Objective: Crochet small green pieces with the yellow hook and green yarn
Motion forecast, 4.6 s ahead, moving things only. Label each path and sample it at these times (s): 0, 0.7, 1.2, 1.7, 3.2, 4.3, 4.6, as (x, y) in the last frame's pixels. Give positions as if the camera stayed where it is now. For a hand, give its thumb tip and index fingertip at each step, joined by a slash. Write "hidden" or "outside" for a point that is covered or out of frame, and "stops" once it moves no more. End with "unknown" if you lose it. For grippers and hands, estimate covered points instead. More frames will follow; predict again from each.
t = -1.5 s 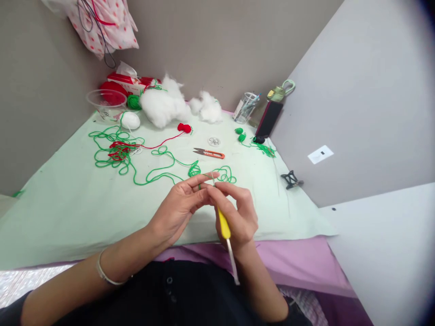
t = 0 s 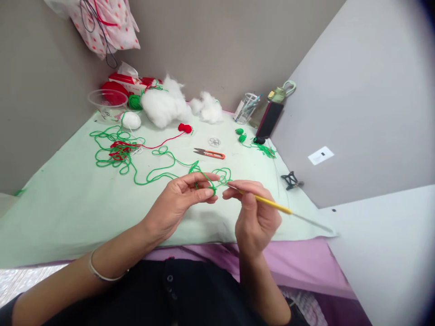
yellow crochet hook: (268, 204) (269, 209) (270, 211) (268, 214) (253, 191) (249, 199) (245, 202)
small green crochet piece with yarn: (213, 190) (212, 191) (213, 192) (214, 192) (226, 194) (220, 193) (217, 193)
left hand: (219, 190)/(220, 179) (218, 187)/(212, 187) (218, 189)/(213, 188) (218, 188)/(214, 188) (206, 186)/(212, 166) (222, 196)/(216, 169) (220, 197)/(216, 169)
right hand: (246, 193)/(234, 187) (242, 198)/(231, 192) (241, 200)/(230, 193) (242, 202)/(230, 194) (245, 186)/(237, 187) (226, 191)/(222, 188) (217, 193)/(218, 189)

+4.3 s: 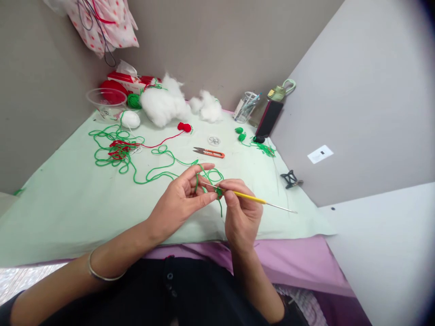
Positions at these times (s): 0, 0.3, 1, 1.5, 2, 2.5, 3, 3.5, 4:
yellow crochet hook: (247, 197) (244, 200) (239, 195) (242, 194) (241, 193) (247, 193) (256, 199) (249, 207) (245, 208)
small green crochet piece with yarn: (219, 192) (216, 191) (214, 191) (218, 191) (219, 190) (221, 188) (230, 189) (223, 185) (217, 186)
left hand: (221, 194)/(215, 167) (219, 196)/(215, 167) (209, 186)/(213, 167) (200, 188)/(200, 184) (194, 182)/(204, 172) (191, 160)/(212, 157) (225, 180)/(233, 175) (226, 187)/(223, 167) (222, 185)/(222, 167)
right hand: (225, 190)/(221, 186) (216, 192)/(217, 187) (215, 190)/(218, 187) (219, 189)/(224, 186) (220, 189)/(225, 186) (223, 188)/(228, 185) (231, 190)/(237, 187) (225, 188)/(228, 186) (220, 191)/(219, 185)

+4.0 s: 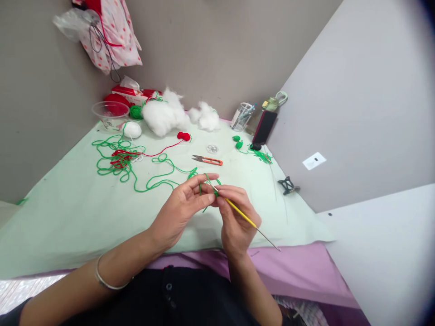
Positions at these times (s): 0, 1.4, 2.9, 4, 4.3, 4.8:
yellow crochet hook: (242, 215) (249, 232) (235, 243) (255, 198) (260, 203) (256, 198)
left hand: (220, 193)/(220, 176) (214, 186)/(215, 181) (218, 198)/(217, 175) (216, 194)/(220, 180) (214, 191)/(216, 176) (217, 196)/(220, 180)
right hand: (218, 198)/(217, 192) (223, 206)/(215, 200) (217, 208)/(210, 201) (233, 193)/(225, 191) (235, 198)/(226, 195) (234, 194)/(224, 193)

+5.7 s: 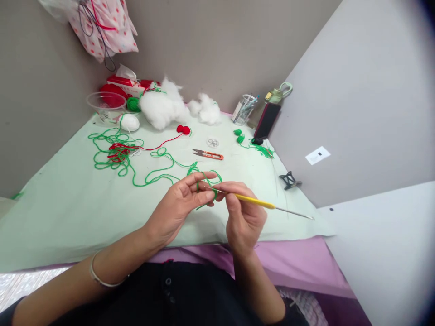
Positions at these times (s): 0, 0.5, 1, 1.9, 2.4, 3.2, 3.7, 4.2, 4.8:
yellow crochet hook: (254, 201) (251, 196) (237, 229) (264, 194) (259, 201) (254, 189) (262, 206) (224, 225) (252, 198)
right hand: (225, 193)/(217, 188) (229, 189)/(222, 187) (216, 203)/(207, 196) (239, 188)/(229, 186) (230, 195)/(220, 189) (239, 188)/(226, 189) (234, 197)/(225, 190) (215, 199)/(208, 192) (228, 191)/(222, 188)

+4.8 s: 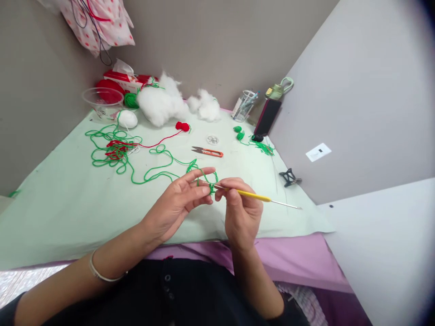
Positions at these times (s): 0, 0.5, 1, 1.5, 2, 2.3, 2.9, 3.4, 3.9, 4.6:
yellow crochet hook: (253, 196) (250, 195) (253, 210) (252, 198) (260, 190) (253, 185) (256, 192) (262, 197) (254, 195) (254, 186)
left hand: (213, 186)/(216, 169) (218, 190)/(218, 171) (216, 187)/(215, 168) (219, 189)/(219, 175) (213, 184)/(216, 173) (213, 188)/(220, 176) (217, 187)/(219, 175) (213, 183)/(216, 174) (217, 186)/(219, 172) (217, 187)/(220, 178)
right hand: (228, 188)/(222, 185) (228, 188)/(221, 187) (225, 198)/(216, 189) (230, 188)/(221, 184) (240, 186)/(228, 184) (240, 184)/(227, 186) (236, 187)/(225, 185) (235, 188)/(227, 182) (230, 188)/(223, 184) (239, 185)/(227, 186)

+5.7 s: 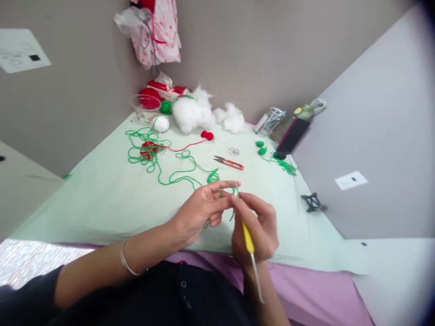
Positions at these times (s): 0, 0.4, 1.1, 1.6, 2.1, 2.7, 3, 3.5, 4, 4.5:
yellow crochet hook: (248, 237) (283, 215) (300, 218) (282, 233) (293, 211) (292, 230) (286, 222) (282, 216) (280, 243) (287, 219)
small green crochet piece with yarn: (234, 199) (245, 205) (242, 203) (243, 201) (245, 207) (241, 204) (247, 204) (243, 208) (243, 207) (248, 208)
left hand: (244, 198)/(243, 186) (251, 203)/(252, 188) (248, 200)/(247, 193) (250, 198)/(249, 195) (248, 198)/(250, 192) (249, 202)/(248, 192) (256, 207)/(252, 195) (250, 203)/(248, 192) (250, 203)/(247, 187) (255, 207)/(256, 197)
right hand: (239, 208)/(234, 201) (259, 202)/(250, 197) (273, 207)/(263, 202) (256, 210)/(253, 202) (274, 207)/(261, 204) (261, 213)/(254, 204) (256, 208)/(249, 201) (263, 205)/(252, 201) (250, 217)/(246, 205) (263, 206)/(252, 201)

